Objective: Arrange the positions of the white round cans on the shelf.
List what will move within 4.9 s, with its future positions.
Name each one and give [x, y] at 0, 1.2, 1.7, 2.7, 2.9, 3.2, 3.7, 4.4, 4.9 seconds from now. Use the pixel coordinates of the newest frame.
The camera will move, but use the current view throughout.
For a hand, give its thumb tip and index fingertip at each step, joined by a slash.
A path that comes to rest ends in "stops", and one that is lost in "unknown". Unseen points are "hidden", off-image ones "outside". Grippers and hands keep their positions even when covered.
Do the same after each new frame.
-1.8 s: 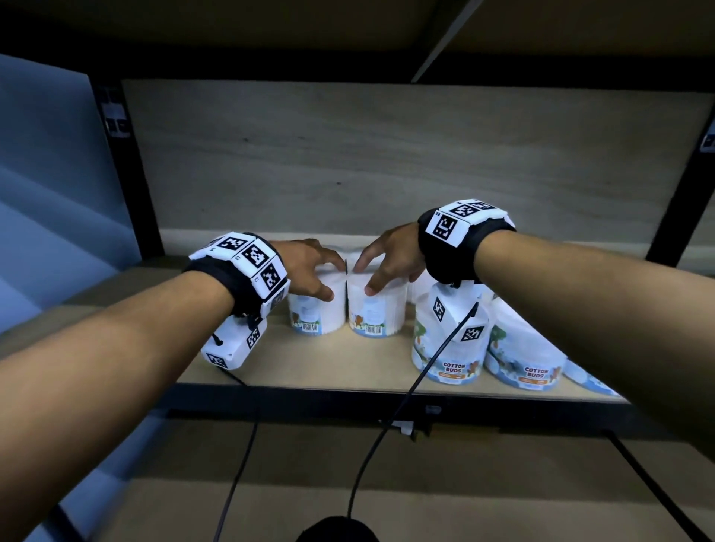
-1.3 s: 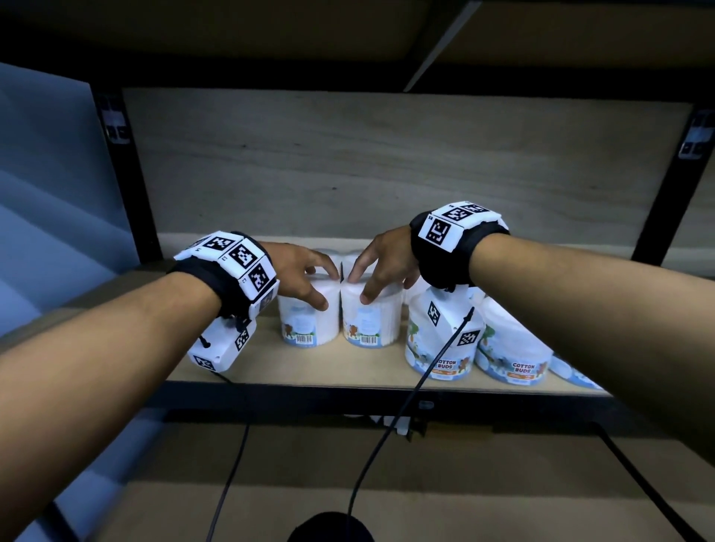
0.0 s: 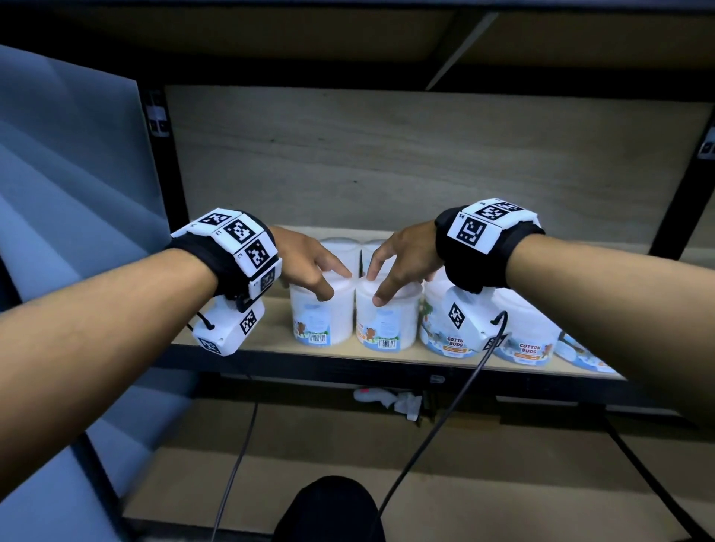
white cotton buds can: [388, 314] [390, 315] [389, 314] [371, 330] stops
left hand: [330, 297]/[356, 278] [343, 300]/[348, 278] [344, 295]/[344, 273] [496, 244]/[501, 234] [524, 241]/[529, 231] [542, 248]/[548, 238] [547, 269]/[559, 250] [549, 269]/[552, 251] [565, 266]/[528, 254]
right hand: [374, 300]/[371, 280] [381, 304]/[371, 285] [385, 300]/[371, 282] [565, 262]/[551, 247] [577, 259]/[565, 244] [577, 258]/[568, 239] [573, 264]/[569, 254] [575, 267]/[568, 255] [595, 270]/[557, 257]

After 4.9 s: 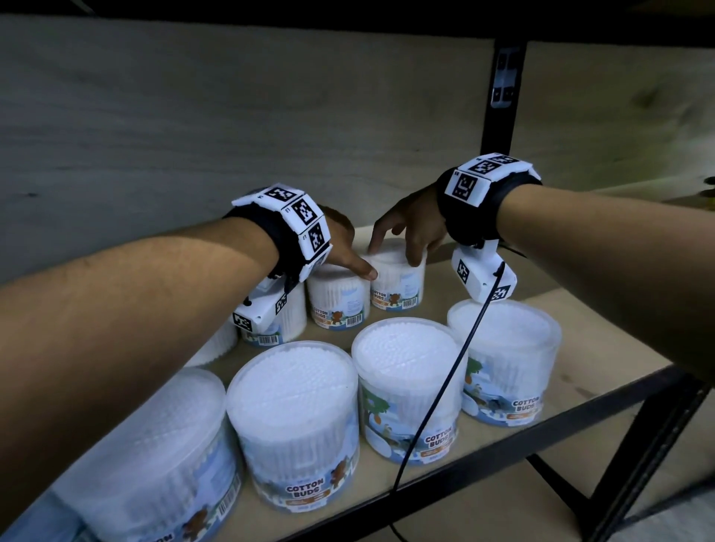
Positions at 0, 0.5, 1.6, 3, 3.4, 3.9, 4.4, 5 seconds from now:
white cotton buds can: [338, 295] [337, 293] [334, 293] [347, 306] [348, 309] [350, 308] [361, 306] [361, 306]
white cotton buds can: [397, 278] [398, 276] [395, 278] [425, 293] [433, 295] [436, 296] [424, 296] [424, 296]
left hand: [380, 271]/[339, 258] [347, 279]/[363, 248] [370, 271]/[333, 254] [403, 291]/[350, 278] [418, 303]/[345, 292] [408, 303]/[354, 292] [268, 301]/[269, 268] [198, 316]/[211, 251]
right hand: [415, 267]/[371, 256] [384, 260]/[376, 235] [402, 271]/[374, 256] [428, 294]/[393, 273] [439, 302]/[401, 279] [425, 299]/[401, 283] [360, 284]/[369, 272] [239, 290]/[249, 245]

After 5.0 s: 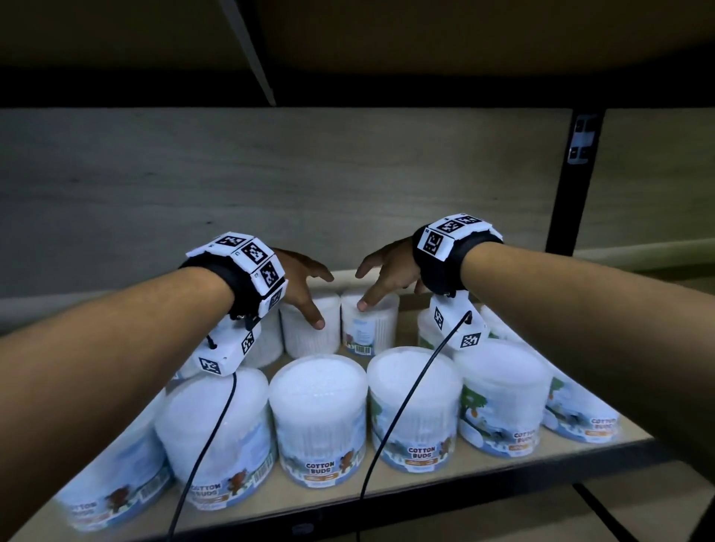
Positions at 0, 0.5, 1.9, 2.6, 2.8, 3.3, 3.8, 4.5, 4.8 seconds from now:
white cotton buds can: [311, 325] [312, 325] [311, 326] [314, 329] [314, 328] [313, 327] [314, 331] [313, 341] [312, 342]
white cotton buds can: [370, 323] [370, 322] [369, 320] [374, 323] [374, 323] [374, 323] [375, 327] [382, 332] [384, 332]
left hand: [326, 321]/[331, 273] [320, 320]/[333, 287] [312, 312]/[333, 285] [352, 309]/[308, 297] [354, 301]/[310, 288] [331, 325]/[337, 291] [349, 321]/[322, 301] [356, 331]/[327, 311] [356, 335]/[329, 314]
right hand: [359, 304]/[360, 270] [356, 315]/[355, 286] [356, 310]/[351, 291] [372, 316]/[355, 296] [372, 314]/[355, 294] [370, 317]/[354, 296] [369, 321]/[355, 301] [379, 336]/[361, 315] [379, 343]/[357, 320]

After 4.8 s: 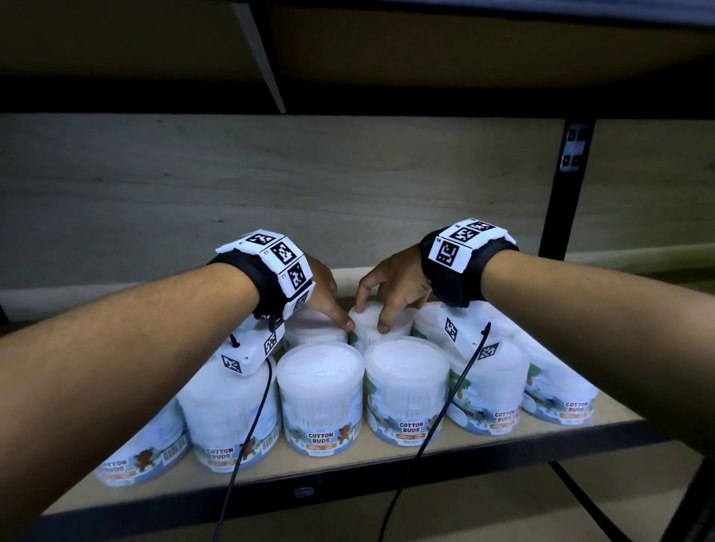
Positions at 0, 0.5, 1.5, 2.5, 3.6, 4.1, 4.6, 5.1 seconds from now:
white cotton buds can: [315, 330] [313, 330] [276, 335] stops
left hand: [355, 324]/[331, 306] [353, 320]/[333, 307] [176, 313]/[188, 284] [197, 318]/[218, 290] [201, 313]/[209, 283] [199, 314]/[214, 293] [217, 308]/[206, 297] [212, 318]/[212, 304]
right hand: [376, 332]/[357, 312] [380, 321]/[359, 312] [233, 304]/[233, 284] [235, 313]/[231, 296] [226, 314]/[222, 294] [238, 317]/[236, 302] [256, 315]/[240, 302] [250, 321]/[236, 308]

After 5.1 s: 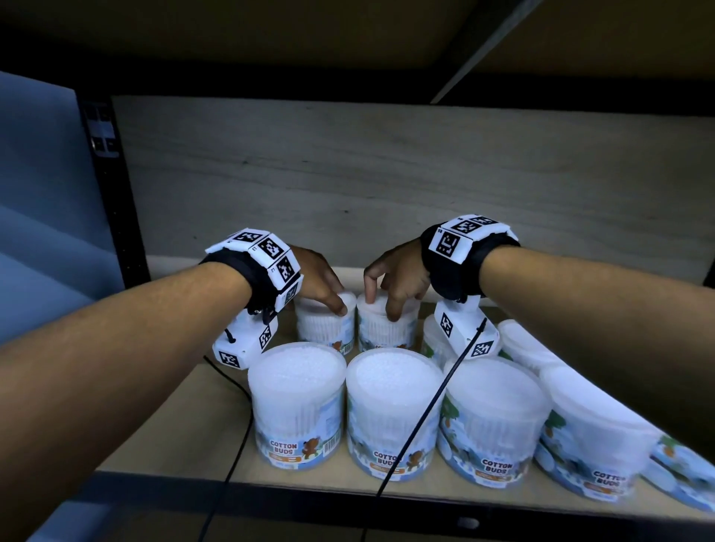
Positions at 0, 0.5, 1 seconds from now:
white cotton buds can: [326, 322] [317, 327] [312, 331]
left hand: [350, 310]/[342, 294] [345, 303]/[339, 302] [344, 313]/[336, 313]
right hand: [388, 318]/[371, 302] [386, 329]/[369, 313] [383, 329]/[369, 319]

